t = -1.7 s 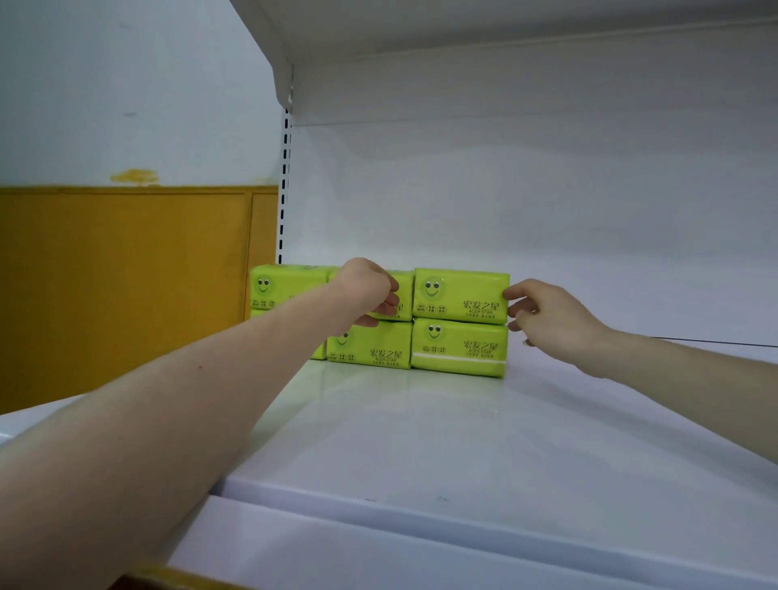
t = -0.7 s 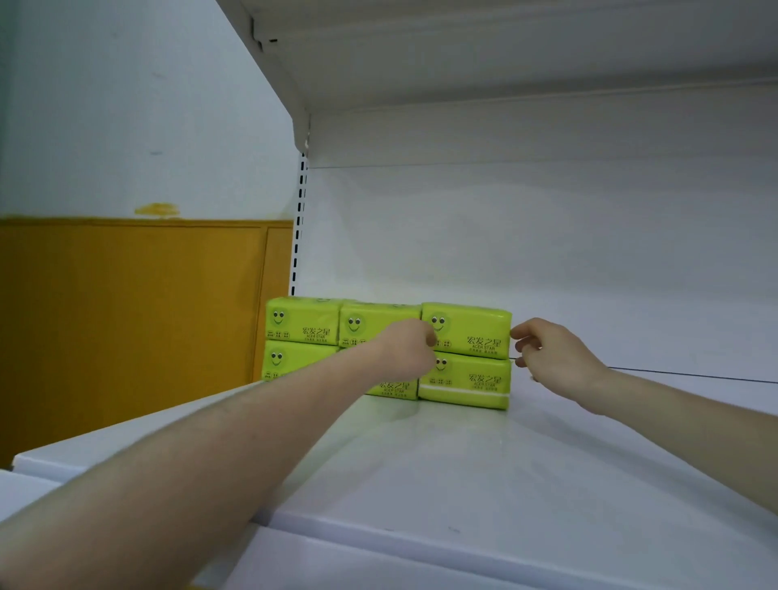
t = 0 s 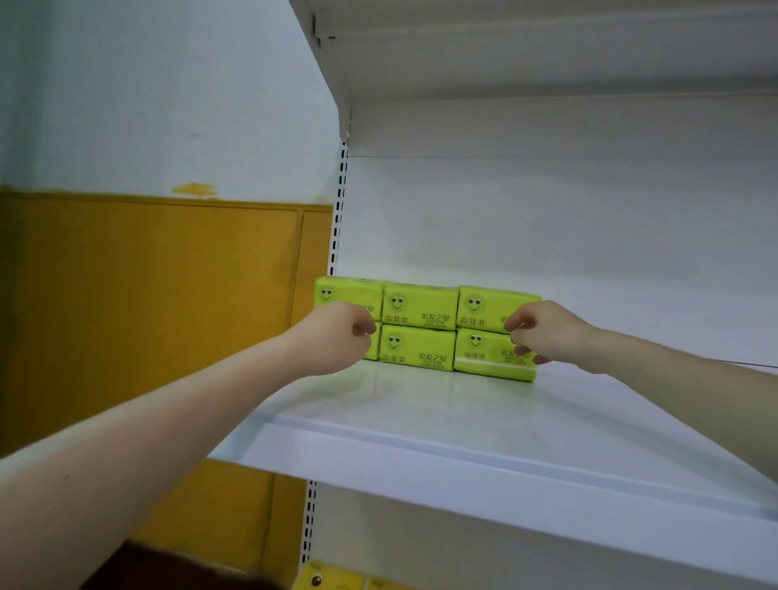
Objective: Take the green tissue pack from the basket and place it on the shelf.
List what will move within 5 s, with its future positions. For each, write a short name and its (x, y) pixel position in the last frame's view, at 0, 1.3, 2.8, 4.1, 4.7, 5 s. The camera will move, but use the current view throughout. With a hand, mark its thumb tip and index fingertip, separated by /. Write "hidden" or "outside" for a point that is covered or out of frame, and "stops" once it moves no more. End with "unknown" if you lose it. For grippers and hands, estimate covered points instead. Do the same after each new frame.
green tissue pack: (496, 310) (535, 278) (550, 310) (498, 309) stops
left hand: (363, 329)/(376, 322) (469, 355)/(479, 343) (481, 398)/(517, 375) (476, 348)/(468, 359) (463, 340)/(456, 330) (306, 301)/(316, 307)
right hand: (518, 333)/(502, 330) (578, 282)/(575, 277) (596, 316)/(589, 316) (511, 332)/(522, 333) (510, 343)/(515, 344) (316, 294)/(306, 286)

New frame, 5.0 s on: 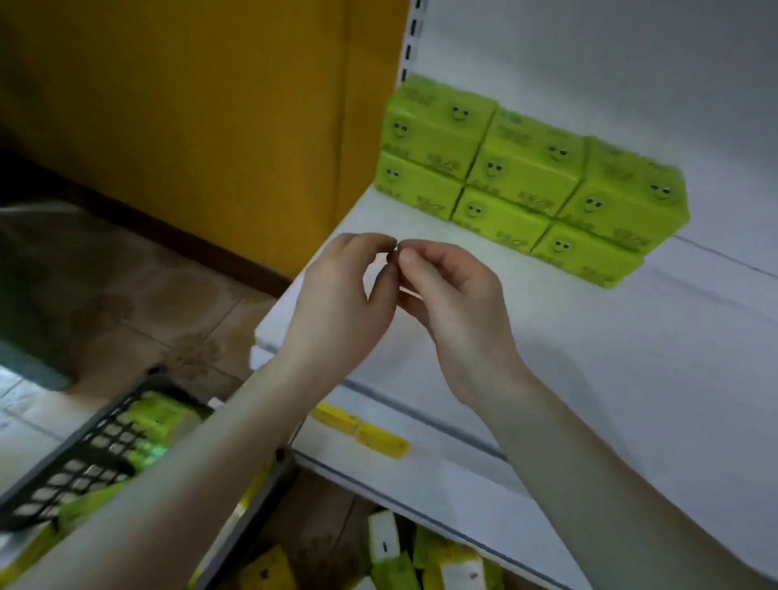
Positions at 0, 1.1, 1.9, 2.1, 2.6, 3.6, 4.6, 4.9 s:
green tissue pack: hidden outside (106, 482) (129, 440) (565, 370) (674, 300) hidden hidden
left hand: (388, 261)/(397, 239) outside (21, 516)/(15, 500) (52, 483)/(71, 457) (519, 377)/(516, 350) (647, 296)/(659, 293) outside outside
right hand: (401, 255)/(391, 253) outside (101, 480)/(140, 425) (139, 428)/(191, 376) (630, 401)/(593, 350) (696, 308)/(739, 268) outside outside

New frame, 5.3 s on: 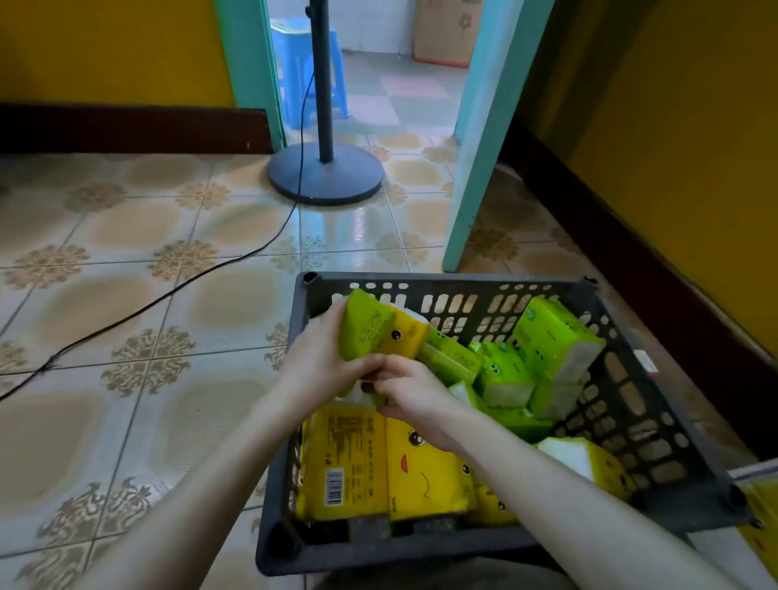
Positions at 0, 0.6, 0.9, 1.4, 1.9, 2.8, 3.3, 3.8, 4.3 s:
green tissue pack: (363, 327) (534, 277) (644, 212) outside hidden hidden hidden hidden hidden
left hand: (385, 354)/(350, 288) (513, 271)/(495, 219) (614, 284)/(628, 193) outside unknown
right hand: (373, 388)/(354, 362) (614, 201)/(594, 240) (665, 197)/(646, 207) outside unknown

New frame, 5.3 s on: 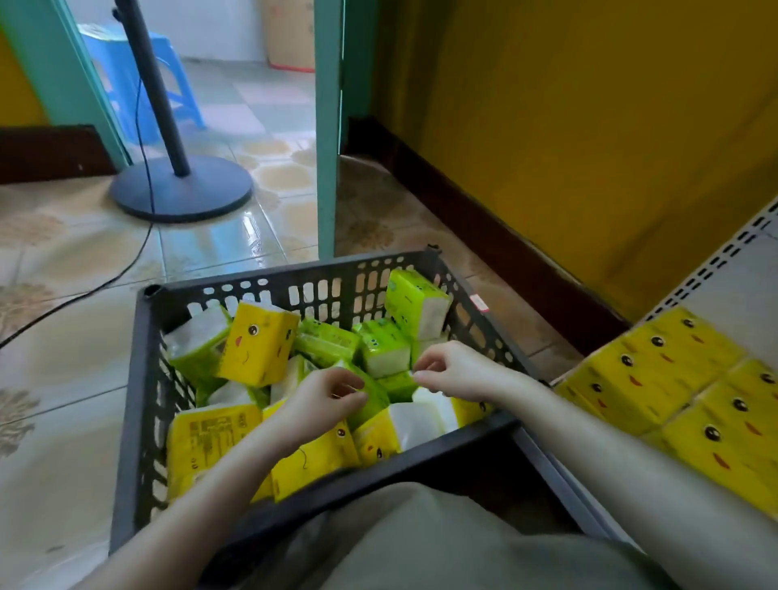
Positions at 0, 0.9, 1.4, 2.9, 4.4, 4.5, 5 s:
yellow tissue pack: (396, 433) (432, 336) (574, 343) outside hidden hidden outside
yellow tissue pack: (455, 409) (455, 409) (455, 409) (455, 409) (444, 373) (448, 352) (559, 368)
left hand: (368, 394)/(369, 386) (383, 321)/(390, 319) (533, 286)/(534, 286) outside (422, 340)/(417, 345) (418, 320)/(417, 328) (565, 342)/(553, 313)
right hand: (413, 371)/(412, 371) (459, 295)/(438, 308) (610, 274)/(586, 261) outside (487, 333)/(484, 325) (494, 320)/(498, 315) (603, 312)/(591, 312)

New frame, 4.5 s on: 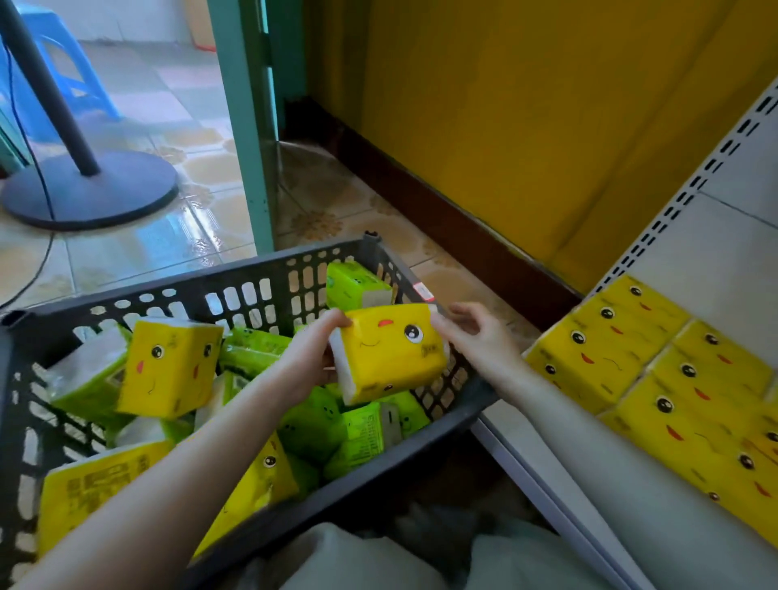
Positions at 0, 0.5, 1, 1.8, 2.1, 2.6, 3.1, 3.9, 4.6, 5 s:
yellow tissue pack: (389, 352) (501, 362) (724, 400) outside outside outside outside stops
yellow tissue pack: (170, 367) (170, 367) (170, 367) (170, 367) (170, 367) (170, 367) (170, 367) (170, 367) (185, 349) (329, 322)
left hand: (352, 320)/(355, 328) (507, 332)/(494, 299) (699, 332)/(688, 321) outside/(769, 526) outside/(768, 457) outside/(758, 457) outside (234, 380)/(241, 381) (176, 348)/(145, 332) (294, 304)/(300, 284)
right hand: (434, 312)/(441, 304) (545, 294)/(533, 294) outside/(742, 389) outside outside outside outside (261, 356)/(264, 357) (204, 326)/(216, 310) (344, 279)/(336, 276)

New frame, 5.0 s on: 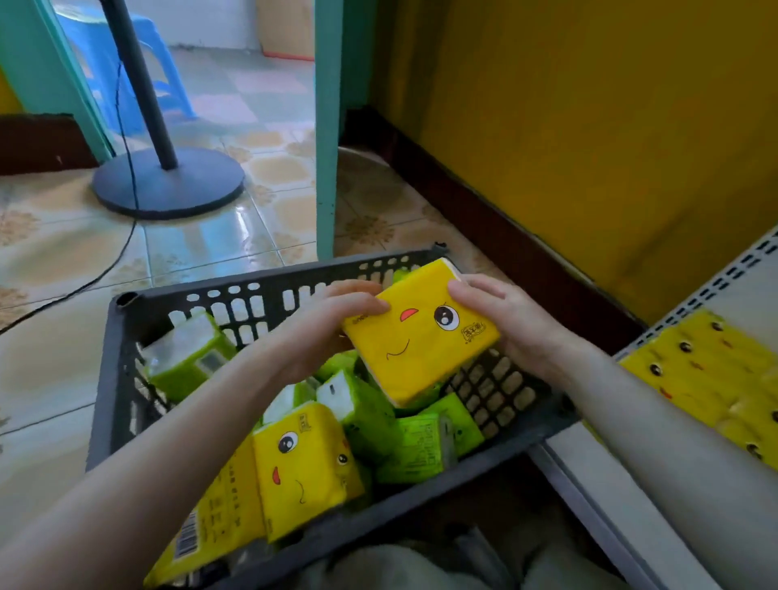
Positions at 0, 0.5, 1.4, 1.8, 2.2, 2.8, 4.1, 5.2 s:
yellow tissue pack: (421, 331) outside outside outside outside stops
yellow tissue pack: (306, 468) (306, 468) (306, 468) (306, 468) (306, 468) (306, 468) (586, 358) outside
left hand: (394, 310)/(391, 290) outside/(739, 315) outside outside/(769, 574) outside (404, 379)/(401, 395) (545, 294)/(550, 307) outside
right hand: (448, 291)/(430, 286) outside outside outside outside (410, 359)/(409, 362) (620, 356)/(614, 371) outside

